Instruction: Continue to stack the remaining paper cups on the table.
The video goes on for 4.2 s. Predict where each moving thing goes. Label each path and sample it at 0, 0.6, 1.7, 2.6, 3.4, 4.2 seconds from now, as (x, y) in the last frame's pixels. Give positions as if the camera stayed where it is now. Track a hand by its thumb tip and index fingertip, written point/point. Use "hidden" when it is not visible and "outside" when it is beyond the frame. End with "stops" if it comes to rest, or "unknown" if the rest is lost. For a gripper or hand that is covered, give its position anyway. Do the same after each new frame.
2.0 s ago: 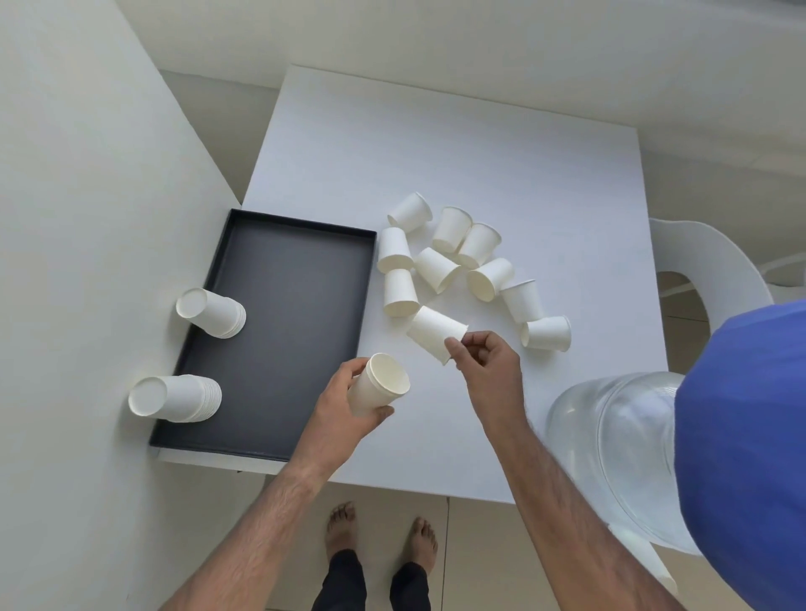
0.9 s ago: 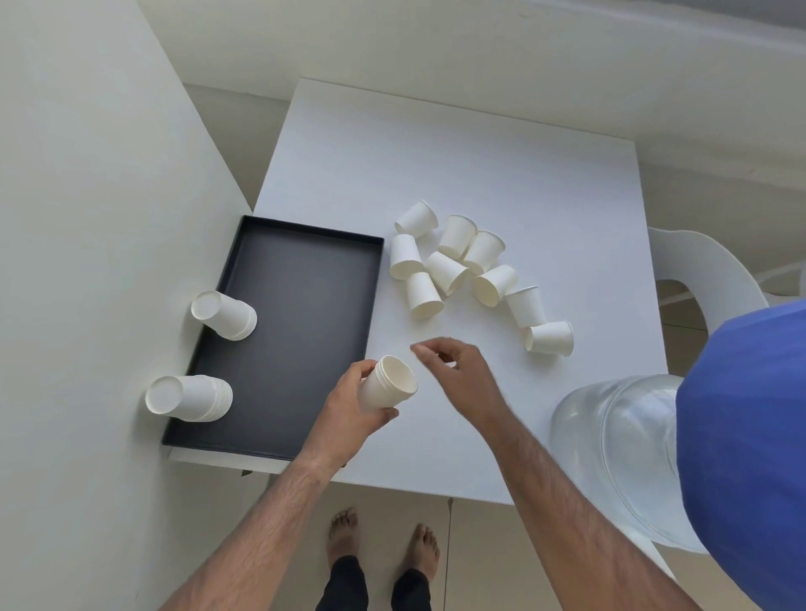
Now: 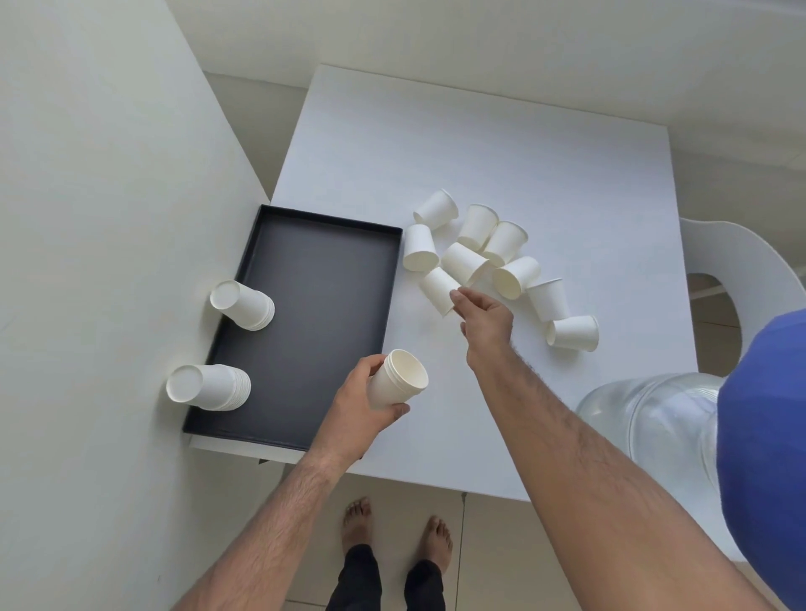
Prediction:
stack of white paper cups: (397, 379) (391, 378) (429, 371) (429, 372) (428, 392) (446, 387)
white paper cup: (442, 290) (428, 350) hidden hidden hidden hidden
white paper cup: (573, 333) (573, 333) (570, 333) (553, 334) (480, 365) hidden
left hand: (406, 406)/(387, 359) (408, 398)/(385, 353) (441, 400)/(422, 353) (439, 402)/(421, 354) (445, 419)/(428, 367) (454, 417)/(438, 365)
right hand: (453, 296)/(458, 293) (449, 352)/(453, 341) (596, 322)/(605, 321) (574, 342)/(570, 342) (503, 383)/(498, 373) (502, 354)/(492, 347)

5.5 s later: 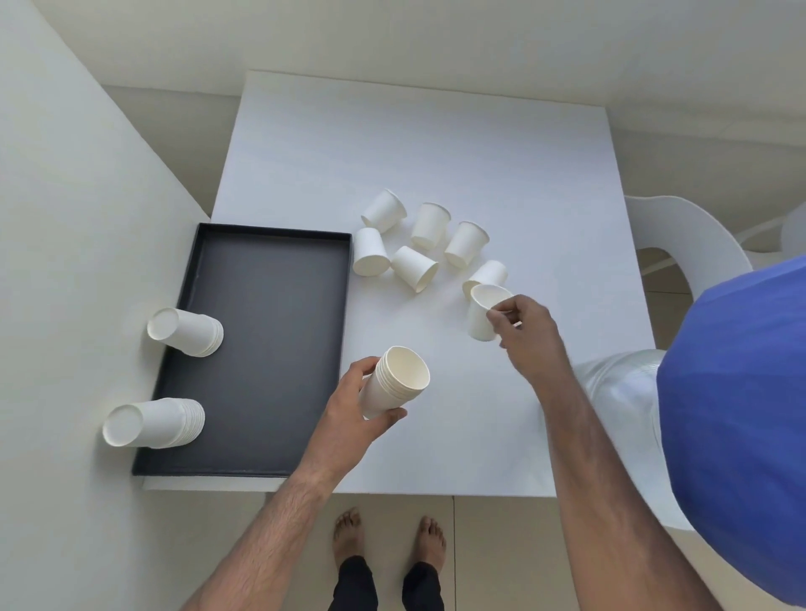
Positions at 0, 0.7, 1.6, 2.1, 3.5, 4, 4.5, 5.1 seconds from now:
stack of white paper cups: (394, 382) (401, 396) (422, 399) (397, 420) (379, 419) (378, 407) (384, 401) (401, 417)
white paper cup: (486, 312) (444, 364) (440, 392) hidden hidden hidden hidden hidden
white paper cup: (486, 276) (486, 276) (486, 276) (618, 302) (611, 307) (587, 302) (561, 298) (482, 374)
left hand: (403, 408)/(382, 362) (420, 420)/(400, 371) (430, 430)/(412, 376) (406, 456)/(383, 395) (388, 457)/(362, 395) (388, 442)/(358, 383) (395, 435)/(364, 378) (416, 451)/(387, 391)
right hand: (495, 312)/(495, 316) (465, 384)/(463, 385) (451, 424)/(442, 420) (571, 275)/(620, 272) (582, 299)/(602, 283) unknown

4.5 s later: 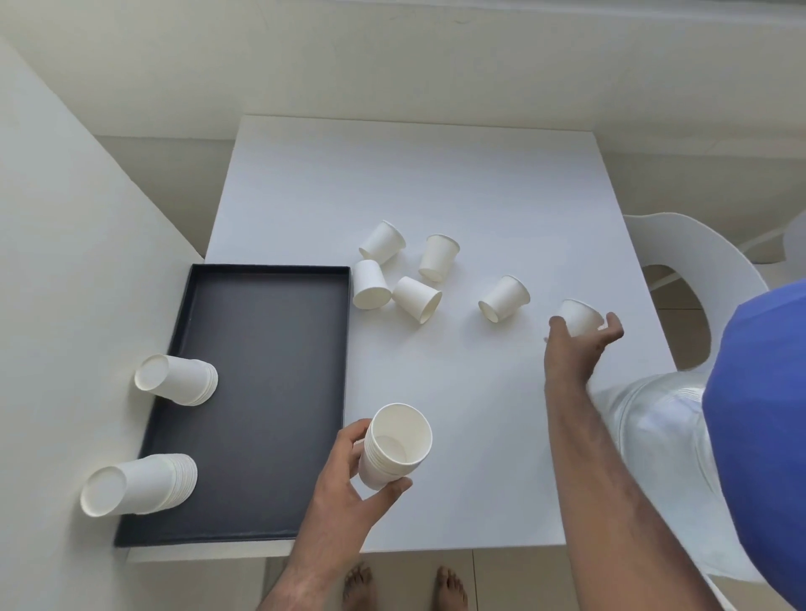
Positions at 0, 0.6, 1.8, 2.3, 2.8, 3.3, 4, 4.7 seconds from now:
stack of white paper cups: (394, 446) (416, 473) (423, 464) (416, 428) (399, 429) (396, 429) (407, 440) (399, 427)
white paper cup: (577, 321) (510, 420) (443, 463) hidden hidden hidden hidden hidden
white paper cup: (504, 300) (504, 300) (504, 300) (502, 297) (495, 293) (453, 321) (425, 410) hidden
left hand: (408, 484)/(371, 420) (434, 504)/(397, 434) (439, 493)/(404, 428) (428, 464)/(394, 405) (410, 464)/(379, 409) (412, 460)/(378, 408) (421, 472)/(389, 415) (416, 461)/(376, 406)
right hand: (560, 322)/(607, 315) (483, 424)/(527, 381) (455, 448)/(461, 405) (518, 300)/(532, 288) (522, 298)/(522, 301) (493, 331)/(489, 338) (449, 441)/(445, 443) (439, 327)/(439, 334)

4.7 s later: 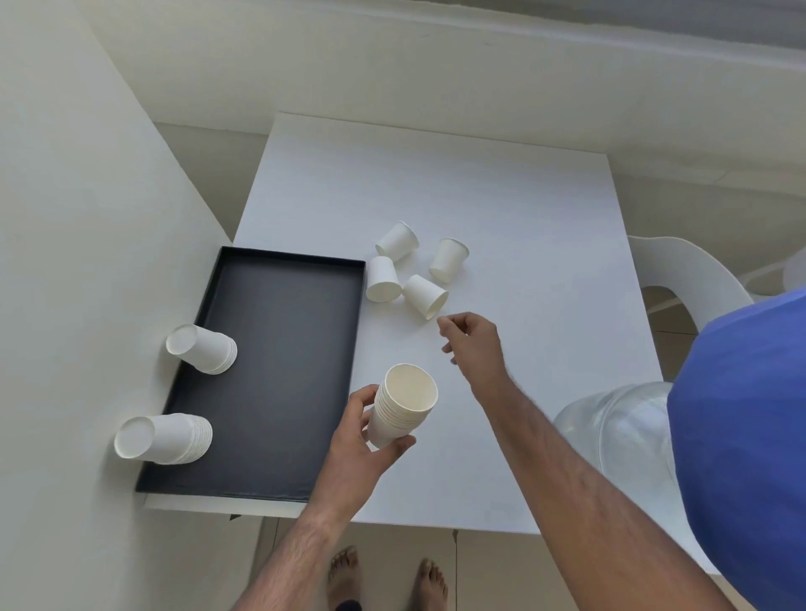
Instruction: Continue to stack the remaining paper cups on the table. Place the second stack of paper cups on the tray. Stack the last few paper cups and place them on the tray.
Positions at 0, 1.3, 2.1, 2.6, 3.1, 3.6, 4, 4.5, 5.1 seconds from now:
stack of white paper cups: (401, 404) (382, 388) (362, 413) (266, 409) (213, 390) (197, 389) (172, 392) stops
white paper cup: (424, 296) (405, 328) (388, 387) hidden hidden hidden hidden hidden hidden
left hand: (412, 438)/(380, 387) (392, 414)/(363, 371) (375, 445)/(351, 392) (274, 428)/(226, 392) (194, 396)/(167, 374) (177, 394)/(162, 377) (209, 403)/(199, 361) (350, 372)/(346, 333) (374, 316)/(383, 298)
right hand: (443, 322)/(443, 329) (428, 349)/(438, 339) (408, 403)/(395, 390) (321, 418)/(316, 406) (242, 407)/(237, 397) (214, 421)/(207, 416) (228, 407)/(236, 388) (424, 365)/(431, 347) (436, 375)/(465, 342)

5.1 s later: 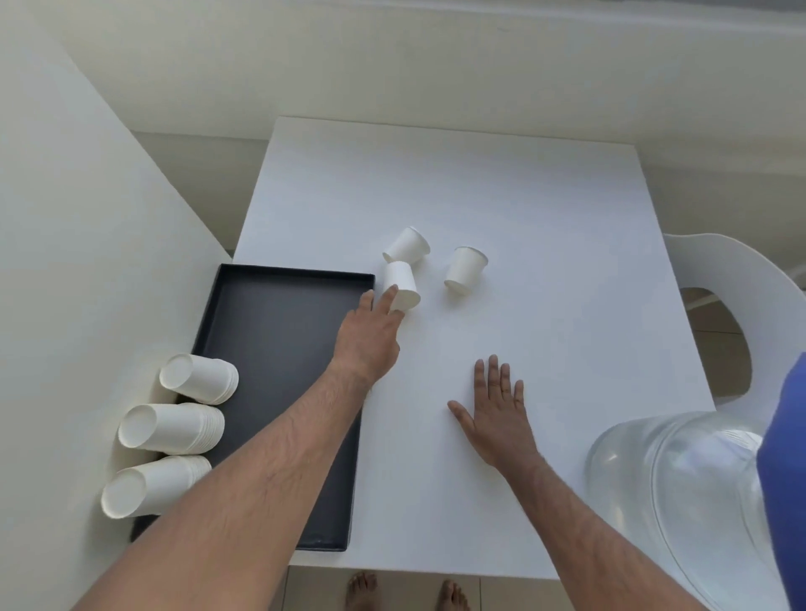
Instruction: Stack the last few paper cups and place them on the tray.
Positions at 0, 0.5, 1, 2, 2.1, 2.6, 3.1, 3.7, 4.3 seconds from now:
white paper cup: (402, 285) (413, 296) (447, 373) (511, 369) (508, 362) (471, 333) (448, 349) hidden hidden
white paper cup: (407, 247) (407, 247) (407, 247) (416, 278) (408, 284) (435, 363) (434, 363) (417, 359) (392, 385)
left hand: (386, 336)/(395, 315) (403, 328)/(404, 289) (437, 377)/(438, 358) (413, 297)/(396, 267) (404, 304)/(387, 270) (440, 384)/(428, 342) (441, 382)/(425, 340) (419, 383)/(405, 343) (396, 411)/(378, 370)
right hand: (456, 400)/(486, 360) (465, 392)/(486, 358) (433, 395)/(453, 345) (502, 377)/(537, 342) (500, 367)/(533, 336) (469, 344)/(494, 313) (451, 357)/(463, 328) (485, 273)/(502, 254) (473, 261)/(470, 270)

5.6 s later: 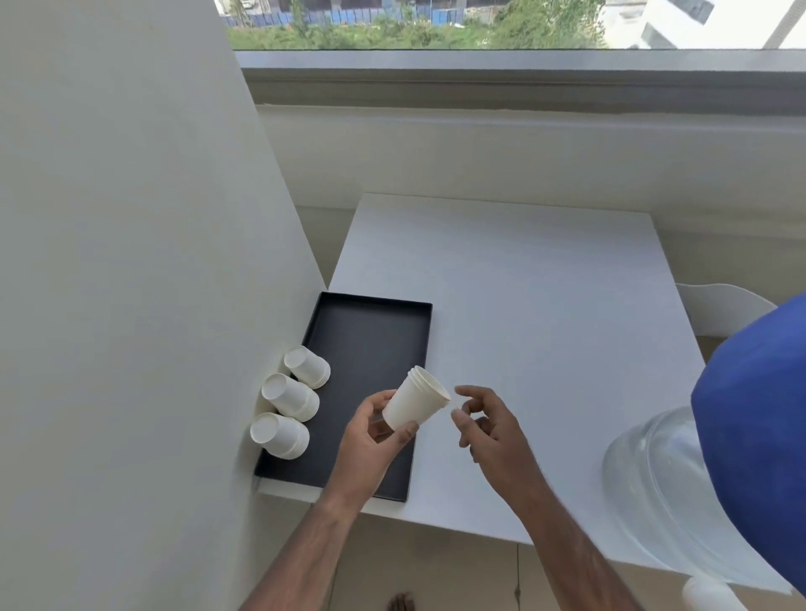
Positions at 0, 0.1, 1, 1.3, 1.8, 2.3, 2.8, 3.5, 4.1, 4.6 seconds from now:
white paper cup: (413, 401) (394, 389) (301, 345) (302, 346) (310, 362) (323, 370) (303, 362) stops
white paper cup: (712, 595) (712, 595) (712, 595) (712, 595) (712, 595) (712, 595) (712, 595) outside outside (616, 568)
left hand: (416, 422)/(398, 393) (398, 409)/(380, 384) (281, 334)/(297, 322) (280, 338)/(300, 321) (298, 365)/(306, 345) (325, 369)/(324, 340) (503, 467)/(481, 414) (548, 526)/(525, 467) (547, 538)/(535, 476) (593, 587)/(610, 530)
right hand: (456, 411)/(455, 393) (462, 419)/(461, 401) (519, 483)/(529, 454) (529, 497)/(538, 465) (534, 518)/(540, 486) (544, 520)/(555, 483) (583, 564)/(596, 519) outside outside (596, 579)/(636, 549)

